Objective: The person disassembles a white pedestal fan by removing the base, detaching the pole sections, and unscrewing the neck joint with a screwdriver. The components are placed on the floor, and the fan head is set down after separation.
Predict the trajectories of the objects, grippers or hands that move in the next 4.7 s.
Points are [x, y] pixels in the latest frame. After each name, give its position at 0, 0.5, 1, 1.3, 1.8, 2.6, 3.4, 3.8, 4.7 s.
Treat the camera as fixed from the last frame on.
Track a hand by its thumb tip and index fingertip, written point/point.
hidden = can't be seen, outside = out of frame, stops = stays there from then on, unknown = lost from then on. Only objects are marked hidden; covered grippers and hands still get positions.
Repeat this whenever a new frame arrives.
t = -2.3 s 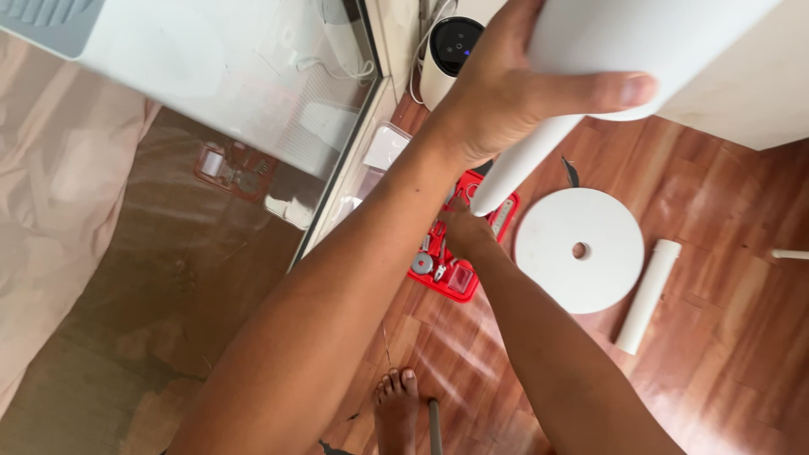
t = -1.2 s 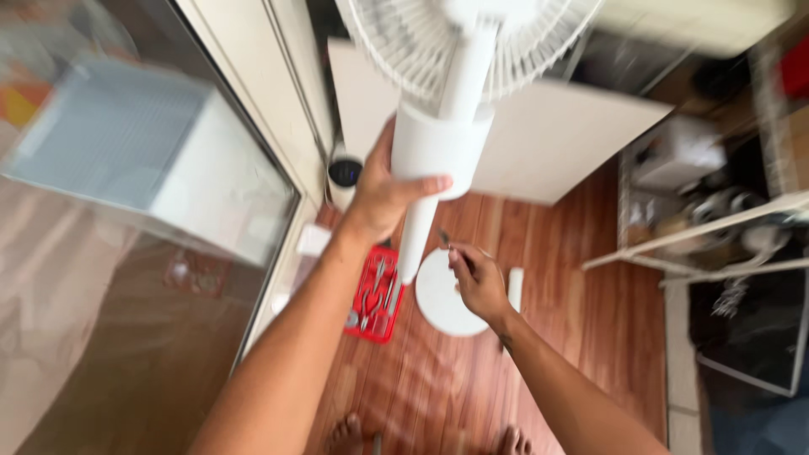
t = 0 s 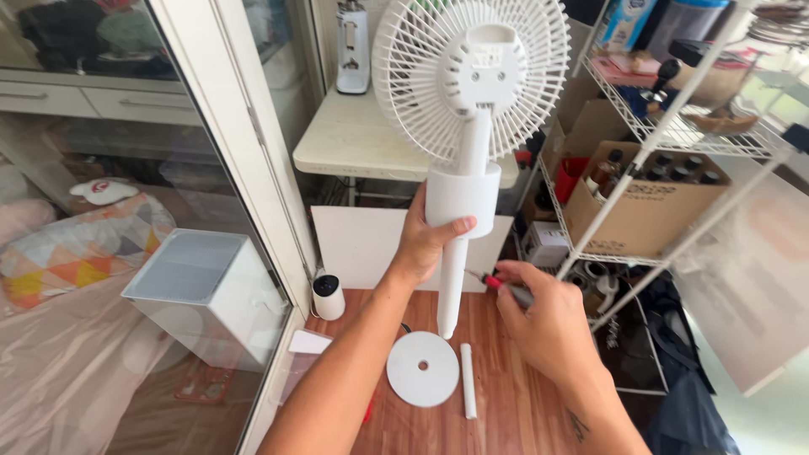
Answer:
white fan head with cylindrical housing: [473, 104] [483, 100] [473, 100] [468, 104] [462, 114] [459, 148] [447, 148] [450, 151] [456, 149]
long white pole section with tapered end: [451, 288] [456, 292] [455, 294] [456, 295] [453, 300] [442, 318] [440, 317] [441, 321] [443, 324]
red and grey screwdriver: [508, 289] [505, 269] [501, 268] [496, 266] [495, 273] [473, 291] [464, 285] [465, 288] [470, 292]
left hand: [472, 221]/[458, 179] [483, 223]/[458, 174] [478, 224]/[454, 176] [475, 221]/[453, 178] [471, 229]/[448, 187] [468, 254]/[441, 206] [458, 254]/[434, 214] [460, 257]/[437, 216] [465, 258]/[440, 216]
right hand: [505, 289]/[504, 270] [503, 274]/[504, 258] [498, 271]/[499, 256] [495, 268]/[496, 257] [494, 275]/[494, 262] [474, 294]/[482, 311] [466, 297]/[479, 301] [464, 301]/[479, 302] [468, 298]/[487, 307]

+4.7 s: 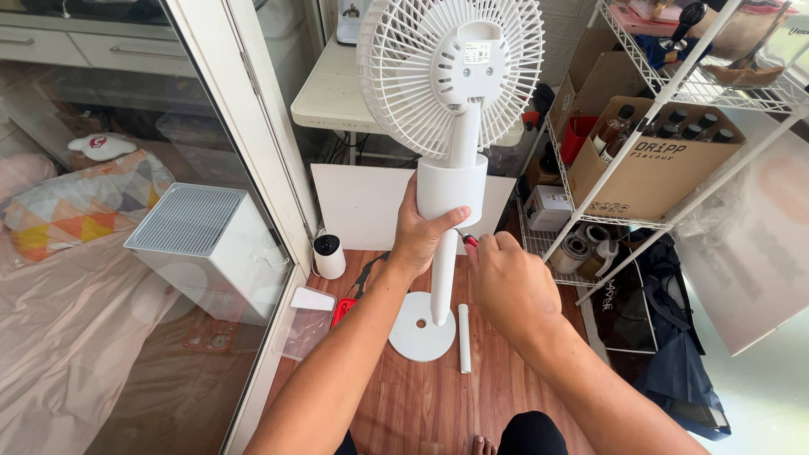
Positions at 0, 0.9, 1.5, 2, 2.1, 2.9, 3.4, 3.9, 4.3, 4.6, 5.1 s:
white fan head with cylindrical housing: [461, 92] [460, 88] [460, 86] [463, 87] [463, 86] [468, 87] [465, 83] [461, 80] [472, 80] stops
right hand: [469, 250]/[488, 260] [474, 253]/[493, 263] [476, 253]/[491, 257] [477, 253]/[492, 258] [475, 254]/[490, 252] [478, 251]/[492, 259] [479, 251]/[491, 251] [487, 267]/[489, 235] [477, 260]/[472, 223] [475, 255]/[469, 228] [471, 255]/[467, 230]

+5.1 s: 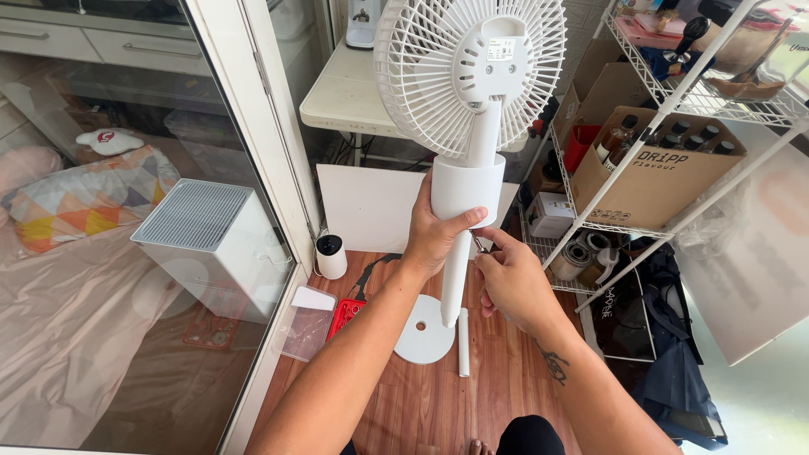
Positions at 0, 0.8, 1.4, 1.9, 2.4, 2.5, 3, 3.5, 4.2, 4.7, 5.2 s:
white fan head with cylindrical housing: [484, 91] [495, 98] [490, 98] [489, 110] [492, 109] [492, 109] [499, 114] [494, 111] [488, 92] [490, 89] [492, 83]
long white pole section with tapered end: [455, 278] [453, 282] [452, 282] [450, 290] [448, 290] [449, 289] [447, 293] [448, 292] [454, 286] [456, 287] [469, 295]
red and grey screwdriver: [484, 252] [498, 288] [496, 288] [496, 296] [492, 297] [493, 298] [485, 302] [482, 308] [500, 343] [492, 336] [488, 319]
left hand: [483, 212]/[458, 163] [488, 215]/[464, 166] [485, 217]/[459, 167] [485, 224]/[460, 177] [484, 225]/[460, 178] [485, 225]/[461, 178] [487, 228]/[462, 178] [483, 227]/[461, 180] [479, 219]/[466, 175] [479, 217]/[466, 174] [487, 218]/[468, 172]
right hand: [477, 258]/[474, 233] [483, 234]/[467, 243] [479, 234]/[466, 244] [478, 240]/[465, 250] [477, 240]/[470, 250] [477, 241]/[471, 249] [479, 243]/[470, 252] [474, 246]/[468, 256] [495, 284]/[475, 284] [475, 272]/[463, 270] [457, 270]/[459, 257]

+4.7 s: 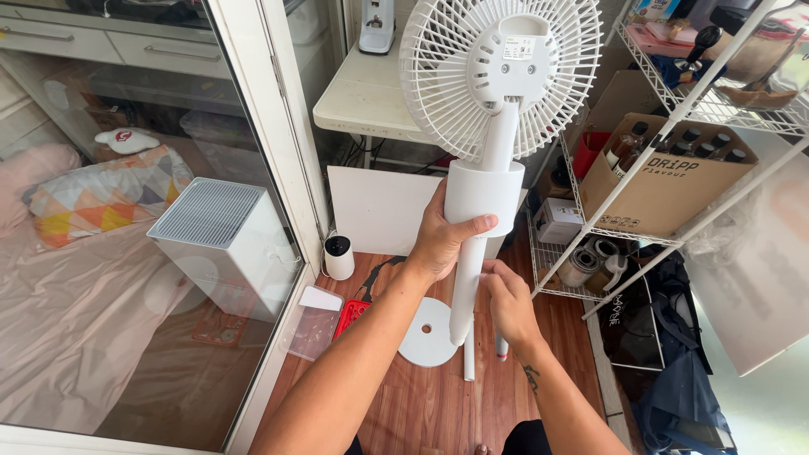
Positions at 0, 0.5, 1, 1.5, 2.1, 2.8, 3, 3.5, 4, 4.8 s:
white fan head with cylindrical housing: [504, 92] [507, 86] [509, 87] [507, 86] [508, 83] [510, 78] [508, 72] [498, 71] [498, 63] [491, 81]
long white pole section with tapered end: [466, 289] [478, 296] [478, 304] [477, 308] [473, 313] [477, 310] [478, 304] [468, 310] [472, 315] [493, 317]
red and grey screwdriver: [501, 339] [497, 322] [496, 325] [497, 328] [493, 328] [498, 330] hidden hidden hidden hidden
left hand: [491, 220]/[478, 177] [499, 220]/[480, 175] [501, 219]/[491, 184] [500, 218]/[491, 185] [500, 214]/[493, 182] [500, 212]/[494, 181] [501, 207]/[492, 173] [496, 205]/[489, 173] [498, 196]/[489, 165] [489, 210]/[479, 171]
right hand: [485, 275]/[472, 272] [467, 272]/[469, 259] [468, 271]/[467, 273] [463, 272]/[466, 278] [464, 276]/[465, 283] [465, 276]/[470, 282] [464, 273]/[470, 281] [455, 272]/[462, 286] [467, 282]/[461, 270] [486, 303]/[482, 308]

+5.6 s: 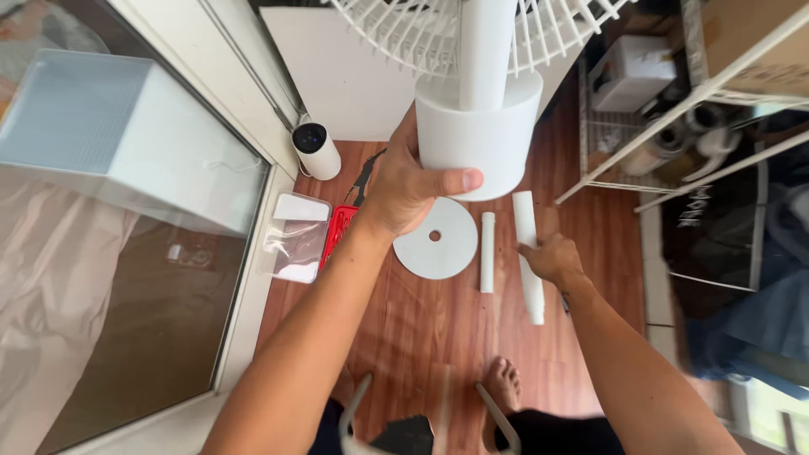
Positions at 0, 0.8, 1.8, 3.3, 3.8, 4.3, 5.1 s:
white fan head with cylindrical housing: [483, 57] [480, 96] [515, 69] [582, 35] [607, 75] [604, 185] [504, 228]
long white pole section with tapered end: [528, 258] [512, 260] stops
red and grey screwdriver: hidden hidden hidden hidden [547, 299] [514, 272] [605, 294]
left hand: [474, 181]/[472, 100] [478, 159]/[472, 117] [490, 186]/[493, 140] [483, 257]/[490, 157] [491, 246]/[451, 135] [457, 281]/[459, 177] [407, 268]/[398, 194]
right hand: [519, 249]/[534, 249] [503, 248]/[521, 250] [520, 187]/[517, 184] [497, 233]/[514, 193] [486, 219]/[506, 178] [501, 233]/[506, 219] [622, 199]/[583, 220]

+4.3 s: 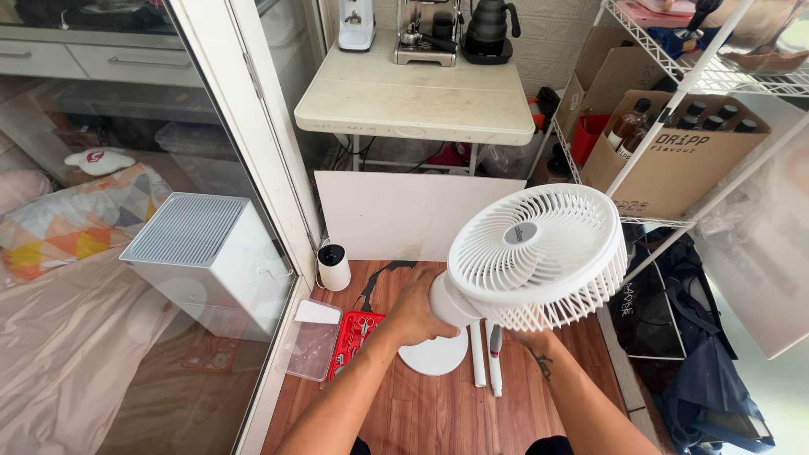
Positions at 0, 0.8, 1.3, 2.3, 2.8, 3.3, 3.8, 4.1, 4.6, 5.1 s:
white fan head with cylindrical housing: [525, 260] [481, 298] [461, 323] [448, 362] [448, 370] stops
red and grey screwdriver: [496, 339] [563, 351] [546, 366] [512, 402] [508, 411] [507, 409] [467, 311] [457, 293] [461, 289] [446, 278]
left hand: [455, 332]/[449, 266] [417, 343]/[408, 287] [403, 353]/[407, 308] [396, 381]/[407, 345] [401, 391]/[410, 358] [413, 384]/[416, 352] [450, 285]/[445, 272] [455, 272]/[461, 281] [470, 285]/[467, 299] [464, 279]/[460, 282]
right hand: [481, 310]/[484, 301] [555, 280]/[537, 299] [504, 317]/[511, 334] [480, 365]/[488, 379] [477, 373]/[480, 386] [476, 370]/[485, 379] [461, 278]/[461, 267] [455, 258]/[455, 245] [469, 258]/[459, 250] [472, 278]/[457, 274]

